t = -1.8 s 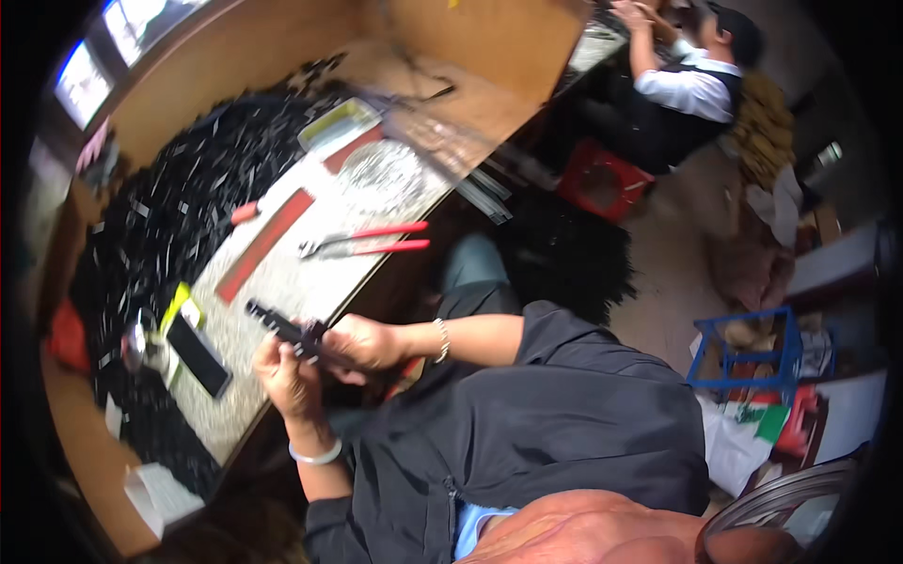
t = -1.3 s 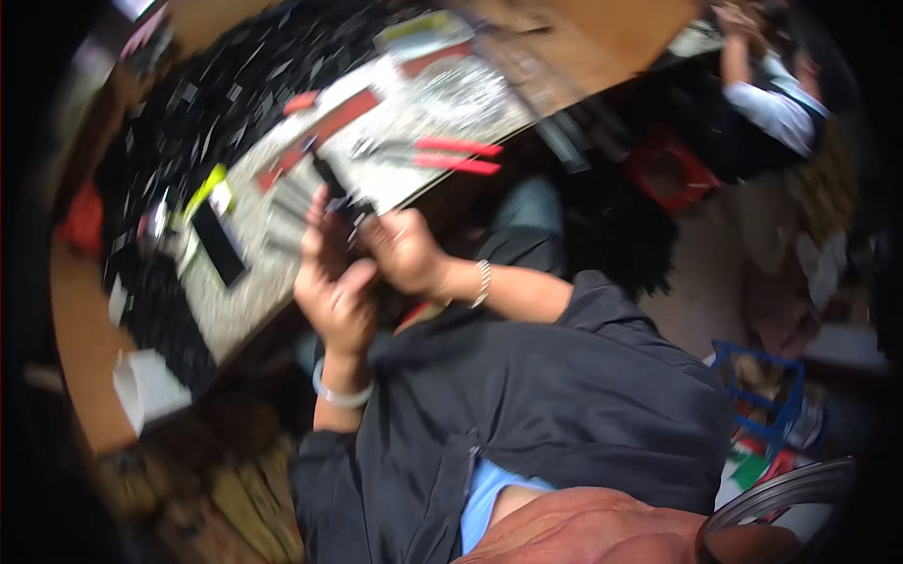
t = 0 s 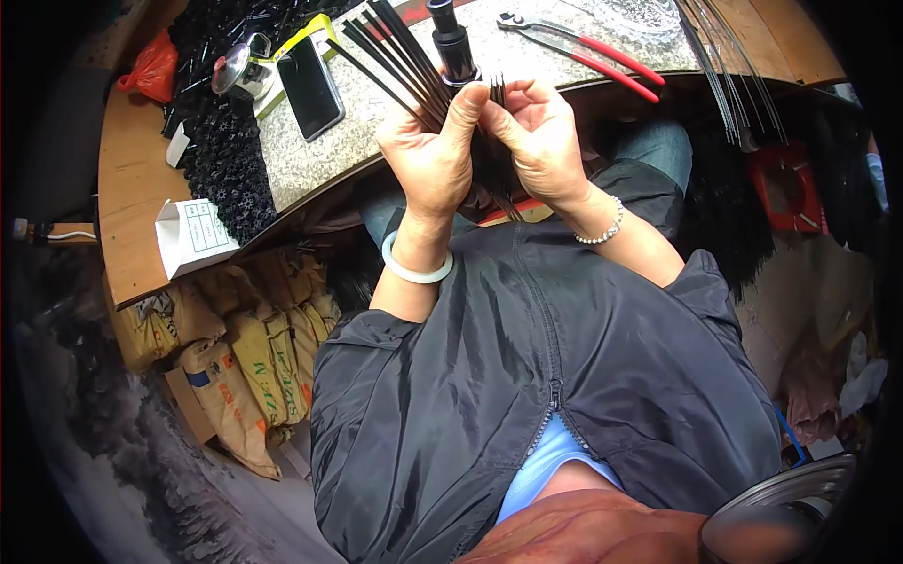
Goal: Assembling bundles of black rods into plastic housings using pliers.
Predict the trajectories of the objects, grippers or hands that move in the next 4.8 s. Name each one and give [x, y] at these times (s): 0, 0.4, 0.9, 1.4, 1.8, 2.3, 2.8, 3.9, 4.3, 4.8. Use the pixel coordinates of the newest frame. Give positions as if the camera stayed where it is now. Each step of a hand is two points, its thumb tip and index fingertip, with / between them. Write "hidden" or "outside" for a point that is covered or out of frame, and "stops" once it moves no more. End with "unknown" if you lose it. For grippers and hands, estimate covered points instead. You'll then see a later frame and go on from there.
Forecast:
black rod bundle wired to a plastic housing: [466, 102] [462, 105] [449, 103] [446, 107] stops
left hand: [482, 89]/[469, 66] [464, 94]/[457, 69] [441, 98]/[441, 71] [437, 103]/[437, 70] [422, 97]/[423, 64] [422, 94]/[419, 62] [422, 95]/[419, 63] [416, 96]/[413, 61] [418, 98]/[411, 63] [418, 96]/[422, 61]
right hand: [484, 107]/[476, 93] [482, 107]/[468, 100] [466, 110]/[455, 104] [466, 110]/[457, 105] [458, 120]/[450, 101] [450, 119]/[452, 106] [451, 114]/[449, 94] [449, 114]/[452, 103] stops

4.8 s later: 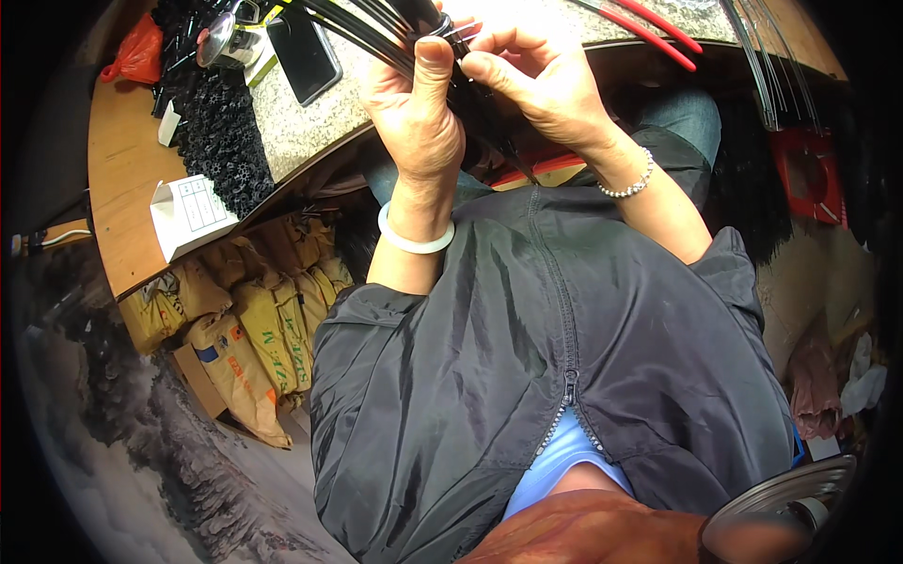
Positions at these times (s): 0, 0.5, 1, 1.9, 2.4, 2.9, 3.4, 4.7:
black rod bundle wired to a plastic housing: [453, 63] [452, 65] [455, 71] [437, 67] [428, 92] [417, 88] [427, 93] [388, 80]
red-handled pliers: [618, 14] [618, 14] [618, 14] [618, 14] [618, 14] [618, 14] [618, 14] [546, 61]
left hand: [421, 49]/[425, 10] [416, 53]/[420, 10] [409, 61]/[423, 13] [471, 39]/[481, 0] [464, 50]/[464, 25] [461, 40]/[467, 15] [471, 49]/[474, 18] [437, 43]/[442, 28]
right hand: [467, 69]/[467, 62] [467, 61]/[464, 55] [473, 48]/[465, 54] [457, 118]/[468, 87] [438, 127]/[454, 9] [484, 94]/[496, 84] [479, 81]/[488, 67] [624, 115]/[629, 69]

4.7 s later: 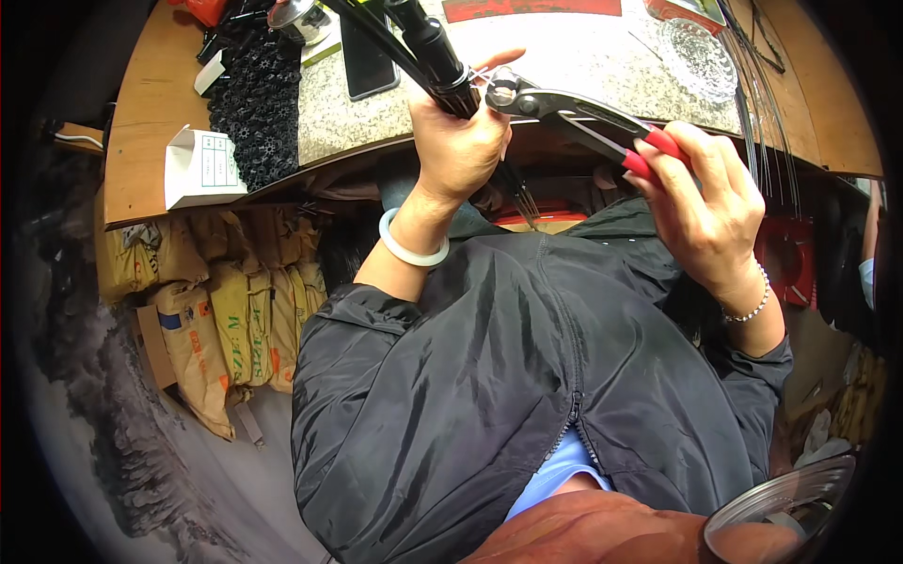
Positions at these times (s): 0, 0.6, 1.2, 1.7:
black rod bundle wired to a plastic housing: [460, 102] [474, 125] [480, 124] [499, 130]
red-handled pliers: [593, 124] [588, 204] [583, 174] [622, 170]
left hand: [513, 84]/[517, 72] [521, 109]/[533, 70] [523, 115]/[543, 77] [528, 124]/[563, 83]
right hand: [640, 179]/[655, 145] [637, 286]/[610, 245] [620, 233]/[591, 163] [651, 204]/[664, 203]

